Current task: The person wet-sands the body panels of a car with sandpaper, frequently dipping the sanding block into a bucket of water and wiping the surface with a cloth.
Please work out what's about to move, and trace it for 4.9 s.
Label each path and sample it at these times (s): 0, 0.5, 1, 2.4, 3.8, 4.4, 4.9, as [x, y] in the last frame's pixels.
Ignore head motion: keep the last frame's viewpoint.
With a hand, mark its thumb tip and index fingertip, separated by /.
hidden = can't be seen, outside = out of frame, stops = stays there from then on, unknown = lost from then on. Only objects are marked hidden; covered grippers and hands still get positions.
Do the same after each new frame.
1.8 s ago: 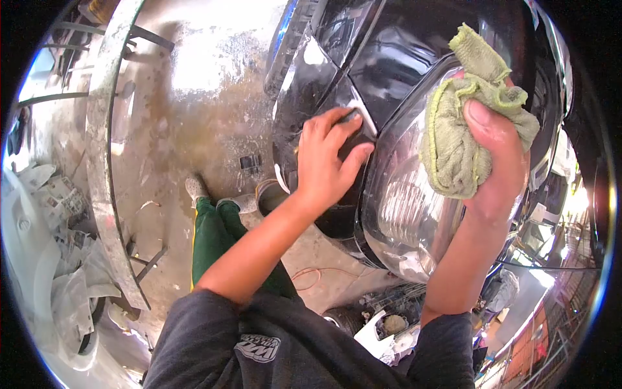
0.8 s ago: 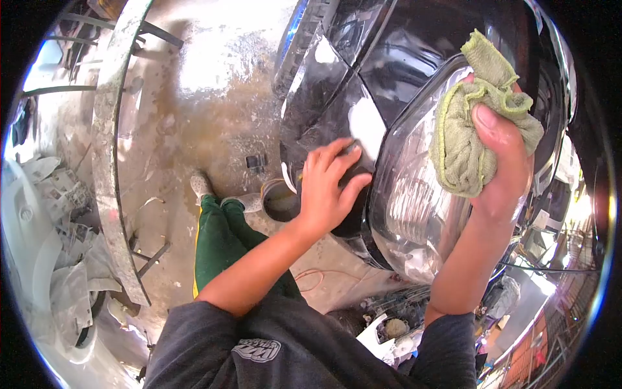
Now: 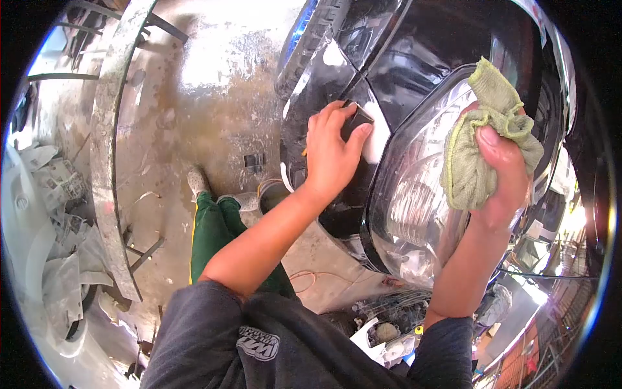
light green cloth: [481, 144] [479, 143] [476, 141] [470, 138] stops
black sandpaper with yellow sanding block: [355, 122] [352, 154] [345, 127] [350, 123] [356, 145] [355, 149] [354, 117]
left hand: [365, 135]/[352, 111] [367, 168]/[355, 143] [359, 132]/[345, 114] [366, 138]/[354, 112] [364, 161]/[361, 131] [364, 157]/[360, 129] [367, 137]/[361, 110]
right hand: [486, 126]/[478, 89] [491, 124]/[478, 88] [483, 127]/[475, 83] [477, 120]/[473, 80] stops

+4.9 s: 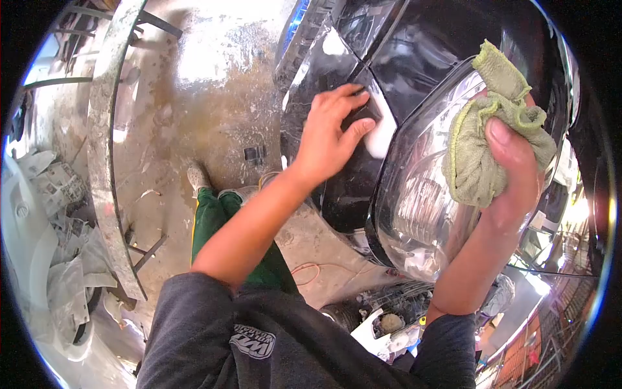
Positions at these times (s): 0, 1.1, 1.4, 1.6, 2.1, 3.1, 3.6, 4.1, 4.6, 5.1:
light green cloth: [486, 136] [483, 136] [452, 209] [452, 189] [494, 150] [488, 144] [490, 148] [484, 144] [363, 278] [280, 209]
black sandpaper with yellow sanding block: [358, 109] [314, 94] [476, 113] [500, 91] [518, 87] [502, 80] [505, 84] [498, 81] [379, 218] [285, 200]
left hand: [371, 129]/[365, 102] [319, 83]/[310, 67] [478, 163]/[484, 48] [512, 152]/[502, 26] [393, 193]/[382, 141] [397, 169]/[378, 109] [384, 127]/[374, 85] [383, 171]/[390, 128] [277, 248]/[283, 228] [222, 233]/[220, 225]
right hand: [493, 121]/[486, 72] [521, 127]/[480, 79] [456, 171]/[468, 70] [470, 155]/[477, 67] [540, 116]/[526, 76] [530, 122]/[519, 88] [537, 118]/[514, 90] [527, 107]/[506, 80] [367, 268]/[414, 182] [278, 202]/[293, 195]

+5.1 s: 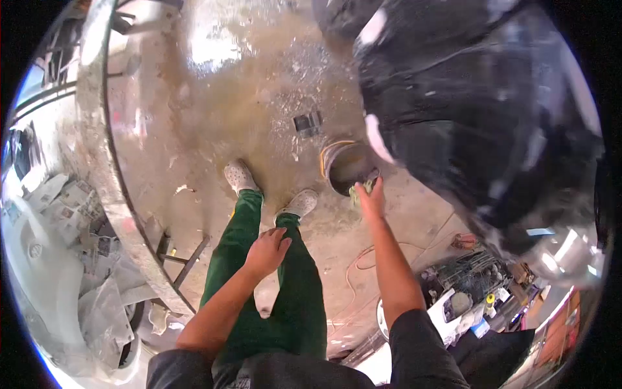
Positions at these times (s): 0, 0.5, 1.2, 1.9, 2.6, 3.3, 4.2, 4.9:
light green cloth: [360, 191] [351, 180] [338, 165] hidden hidden hidden hidden hidden
black sandpaper with yellow sanding block: [365, 179] [358, 179] [346, 179] hidden hidden hidden hidden hidden
left hand: [289, 238]/[284, 227] [291, 226]/[286, 215] [288, 241]/[284, 229] unknown
right hand: [357, 182]/[374, 171] [335, 164]/[344, 157] [351, 180]/[354, 183] unknown

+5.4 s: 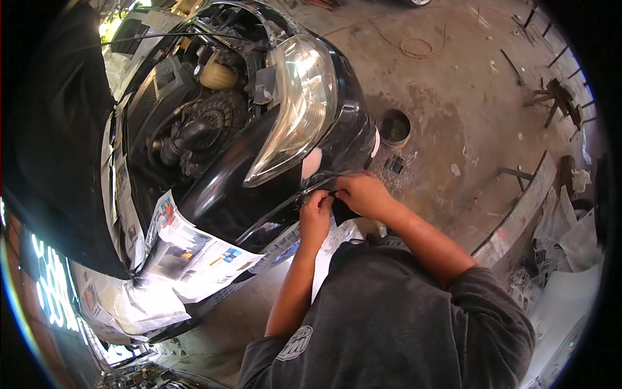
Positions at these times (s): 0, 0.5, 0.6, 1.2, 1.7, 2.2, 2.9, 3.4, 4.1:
black sandpaper with yellow sanding block: [342, 206] [332, 215] [324, 205] [317, 190] [313, 189] [309, 193] [314, 201] [311, 198] [313, 194]
left hand: [328, 196]/[325, 194] [289, 174]/[288, 165] [282, 142]/[283, 131] [309, 109]/[310, 100] [303, 107]/[305, 100] [301, 106]/[303, 104] [300, 107]/[303, 106] [301, 106]/[304, 107] [294, 114]/[300, 113]
right hand: [340, 197]/[341, 187] [316, 187]/[321, 184] [309, 177]/[315, 174] [306, 164]/[311, 163] [306, 164]/[311, 163] [305, 173]/[309, 172] [307, 178]/[310, 176] [307, 175]/[309, 173] [305, 171]/[309, 170]

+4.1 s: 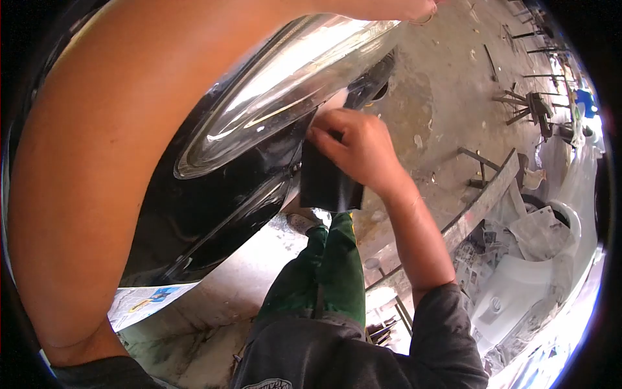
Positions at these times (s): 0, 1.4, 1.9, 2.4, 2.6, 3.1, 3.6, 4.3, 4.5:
black sandpaper with yellow sanding block: [328, 181] hidden hidden [342, 190] [344, 215] [374, 211] [369, 219] [363, 228] [382, 212]

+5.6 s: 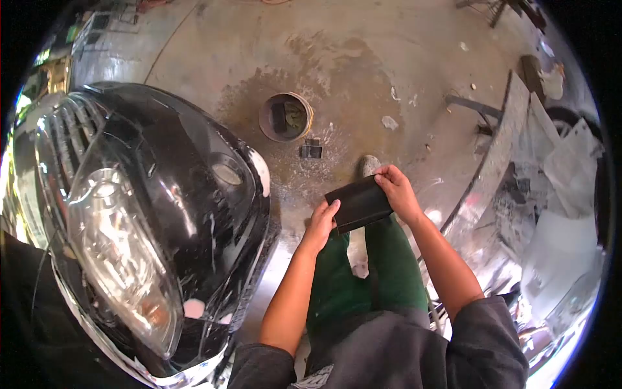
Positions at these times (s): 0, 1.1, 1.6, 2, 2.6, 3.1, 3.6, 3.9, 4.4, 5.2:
black sandpaper with yellow sanding block: [359, 203] [281, 116] [281, 114] [305, 159] [264, 308] [250, 365] [252, 358] [242, 344] [237, 333] [234, 324]
left hand: [335, 199]/[343, 196] [285, 118]/[279, 117] [280, 117]/[274, 119] [288, 163]/[287, 159] [254, 313]/[262, 298] [242, 368]/[248, 358] [240, 369]/[242, 358] [243, 339]/[243, 331] [206, 360]/[206, 356] [204, 359]/[212, 352]
right hand: [376, 175]/[375, 174] [342, 160]/[341, 161] [338, 151]/[337, 153] [309, 138]/[294, 145] [261, 314]/[256, 287] [255, 368]/[242, 361] [247, 352]/[244, 331] [250, 359]/[230, 353] [234, 338]/[235, 328] [228, 327]/[230, 319]

